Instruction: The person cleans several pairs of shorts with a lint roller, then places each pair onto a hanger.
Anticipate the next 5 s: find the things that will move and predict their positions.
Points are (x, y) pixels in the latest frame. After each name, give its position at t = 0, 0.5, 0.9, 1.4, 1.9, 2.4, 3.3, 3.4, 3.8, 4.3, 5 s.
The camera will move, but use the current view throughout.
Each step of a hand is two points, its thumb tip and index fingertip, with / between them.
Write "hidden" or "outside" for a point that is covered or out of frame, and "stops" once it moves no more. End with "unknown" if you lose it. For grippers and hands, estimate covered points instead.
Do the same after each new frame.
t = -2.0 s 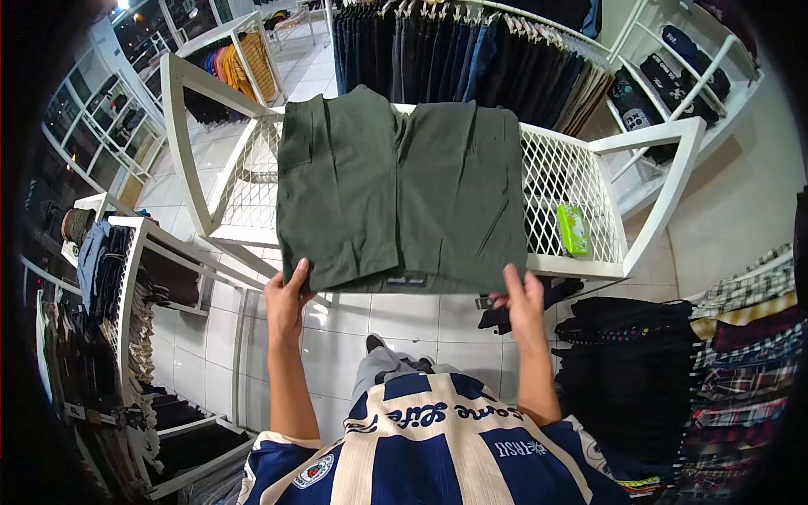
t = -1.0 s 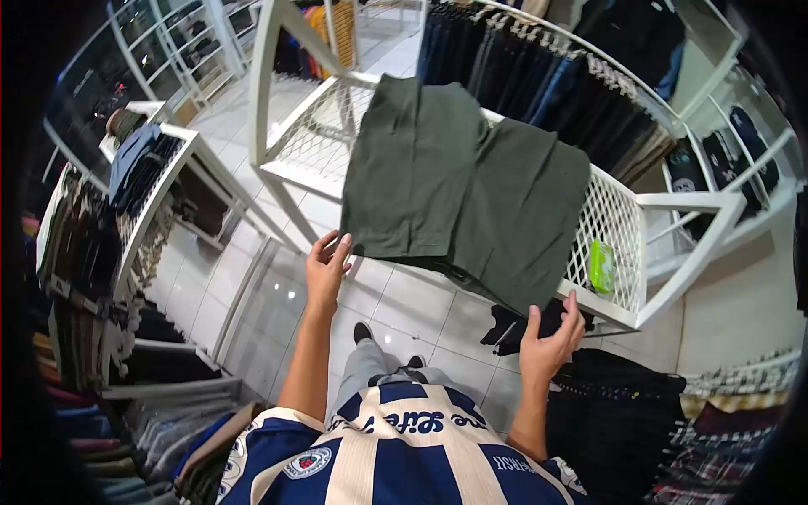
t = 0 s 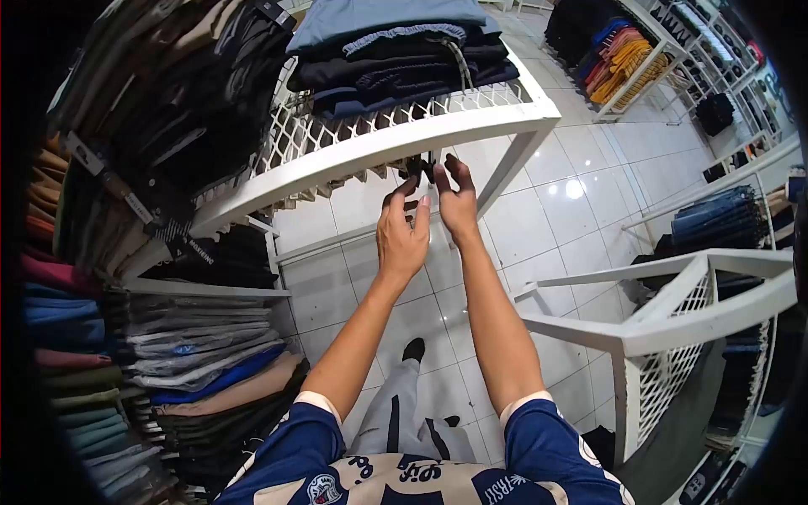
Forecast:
gray-green shorts: (682, 423) (682, 423) (682, 423) (682, 423) (682, 423) (682, 423) (682, 423) (682, 423) (682, 423) (682, 423) (644, 451)
black clip hanger: (431, 167) (455, 162) (472, 230) (495, 426) outside outside outside outside outside outside outside
left hand: (424, 201)/(412, 181) (427, 196)/(412, 173) (446, 271)/(440, 258) (457, 453)/(472, 432) outside outside (572, 489)/(569, 481) (571, 490)/(567, 482) (565, 498)/(562, 491) outside/(553, 502) (588, 495)/(583, 486)
right hand: (435, 167)/(446, 157) (451, 155)/(444, 154) (472, 288)/(478, 268) (557, 496)/(566, 464) outside outside outside outside outside outside/(546, 502) outside

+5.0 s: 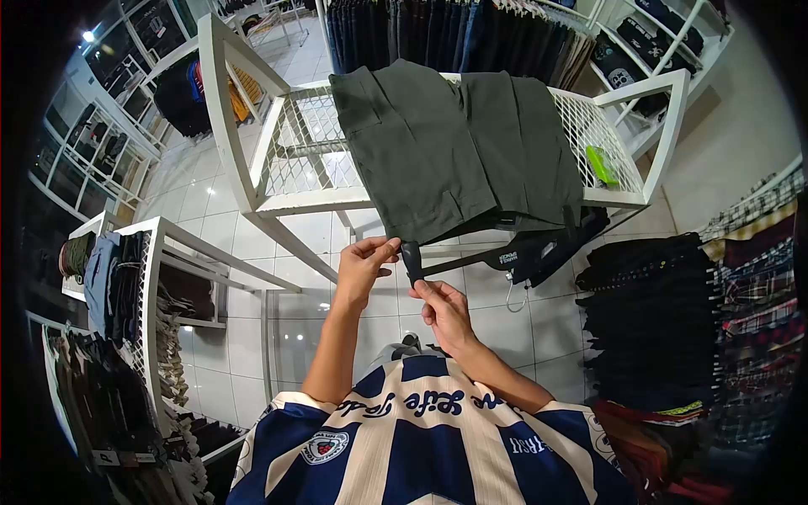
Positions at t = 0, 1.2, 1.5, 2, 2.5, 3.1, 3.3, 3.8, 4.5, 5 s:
gray-green shorts: (467, 151) (469, 155) (464, 152) (464, 159) (565, 309) (562, 344) (556, 342) (515, 273) (539, 248) (542, 256)
black clip hanger: (508, 255) (506, 248) (507, 249) (541, 236) (717, 345) (586, 377) (581, 358) (555, 266) (571, 223) (577, 213)
left hand: (396, 241)/(395, 244) (400, 249)/(396, 252) (399, 248)/(398, 253) (393, 221)/(397, 231) (542, 358)/(538, 316) (589, 382)/(586, 376) (583, 376)/(582, 361) (558, 279)/(548, 270) (567, 226)/(560, 215) (572, 212)/(567, 203)
right hand: (421, 285)/(416, 290) (417, 266)/(415, 272) (458, 247)/(451, 238) (484, 238)/(483, 222) (686, 390)/(675, 360) (580, 400)/(576, 401) (574, 386)/(568, 382) (559, 325)/(566, 311) (574, 236)/(578, 226) (580, 219)/(585, 210)

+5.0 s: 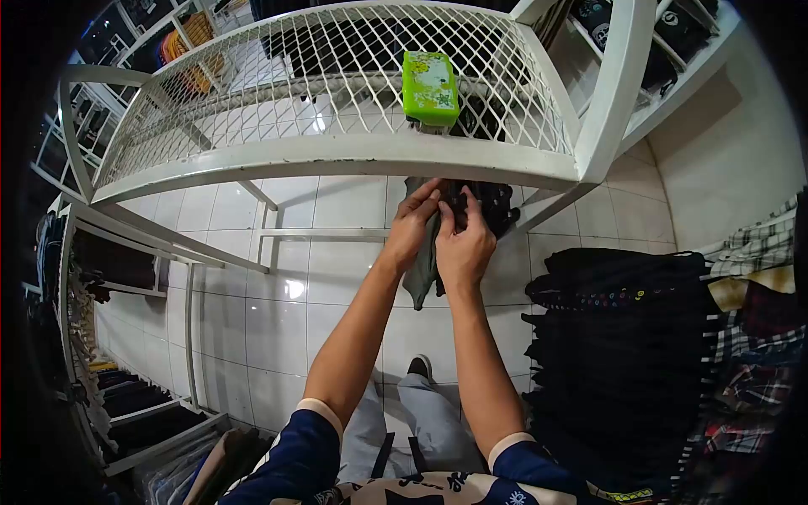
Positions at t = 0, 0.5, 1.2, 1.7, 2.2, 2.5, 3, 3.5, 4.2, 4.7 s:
gray-green shorts: (422, 259) (424, 255) (427, 252) (431, 222) stops
black clip hanger: (447, 196) (459, 204) (463, 189) (465, 189) hidden hidden hidden hidden hidden hidden
left hand: (436, 192)/(441, 179) (466, 179)/(469, 175) (463, 178)/(458, 166) (460, 204)/(456, 182) (348, 346)/(353, 326) (195, 376)/(201, 362) (92, 412)/(92, 403) unknown
right hand: (445, 206)/(463, 190) (455, 229)/(471, 210) (478, 227)/(492, 210) (475, 231)/(489, 210) (395, 345)/(395, 322) (208, 345)/(202, 333) (84, 376)/(83, 370) unknown

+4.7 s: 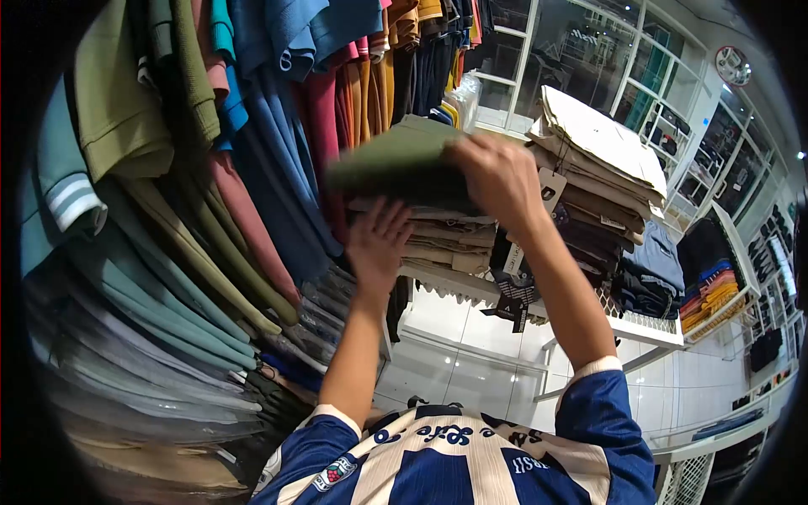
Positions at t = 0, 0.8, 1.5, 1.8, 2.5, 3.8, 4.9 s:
olive green cargo shorts: (404, 164) (438, 257) (627, 322) (640, 320) (630, 443) hidden hidden
left hand: (357, 217)/(382, 198) (387, 296)/(381, 276) (619, 340)/(613, 335) (636, 329)/(630, 322) (621, 433)/(626, 420) unknown
right hand: (463, 157)/(459, 152) (496, 278)/(498, 263) (660, 345)/(660, 335) (669, 337)/(670, 330) (643, 475)/(648, 470) unknown

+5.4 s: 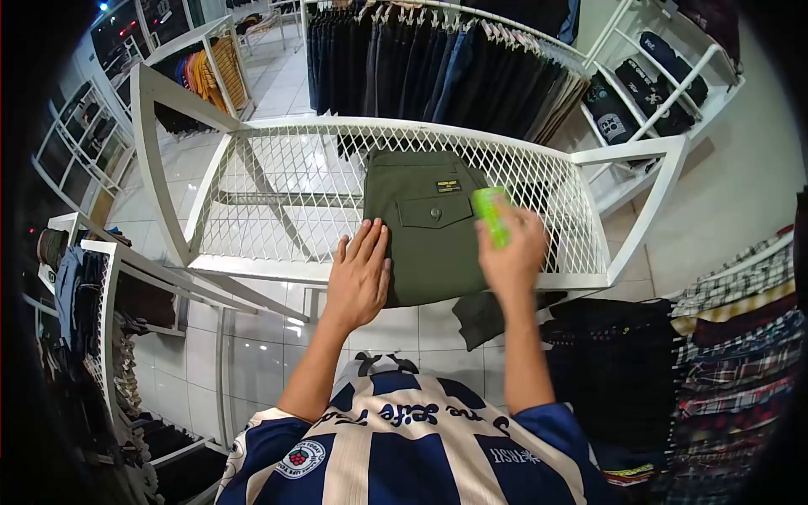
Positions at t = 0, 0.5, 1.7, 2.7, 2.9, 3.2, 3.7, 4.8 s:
bright green lint roller: (492, 215) (425, 246) (394, 179) (546, 254) (430, 282) (553, 250) (548, 255) (548, 255)
right hand: (481, 226)/(499, 197) (425, 264)/(430, 229) (395, 197)/(396, 168) (530, 264)/(546, 240) (436, 300)/(443, 265) (539, 255)/(556, 235) (493, 289)/(491, 259) (520, 186)/(541, 172)

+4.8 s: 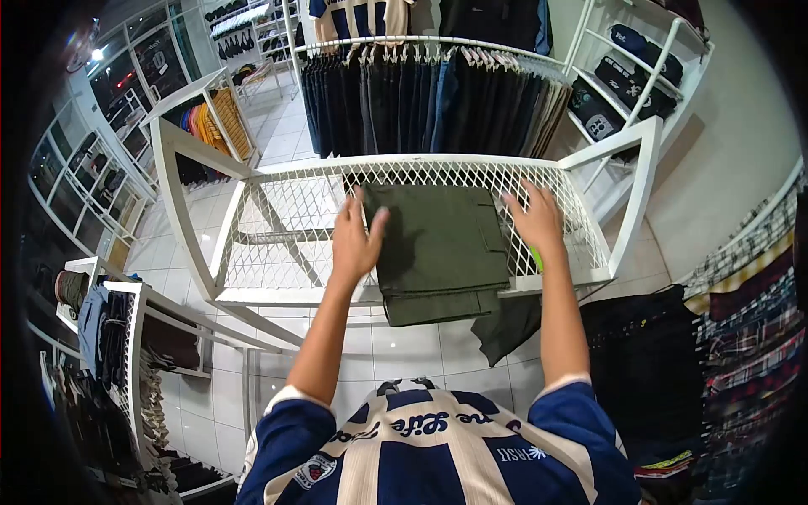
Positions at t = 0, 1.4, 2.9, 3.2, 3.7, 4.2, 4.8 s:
olive green cargo shorts: (436, 250) (436, 250) (435, 252) (437, 251) (437, 255) (428, 228) (424, 244)
bright green lint roller: (537, 258) (388, 221) (551, 251) (551, 251) (551, 251) (551, 251) (542, 243)
left hand: (384, 213)/(357, 189) (390, 279)/(380, 241) (378, 301)/(396, 268) (384, 296)/(399, 262) (386, 195)/(402, 175) (394, 134)/(365, 120) (390, 286)/(383, 256)
right hand: (508, 197)/(526, 181) (390, 243)/(386, 216) (488, 267)/(509, 248) (503, 234)/(511, 218) (496, 272)/(513, 272) (468, 328)/(494, 292) (532, 252)/(544, 227)

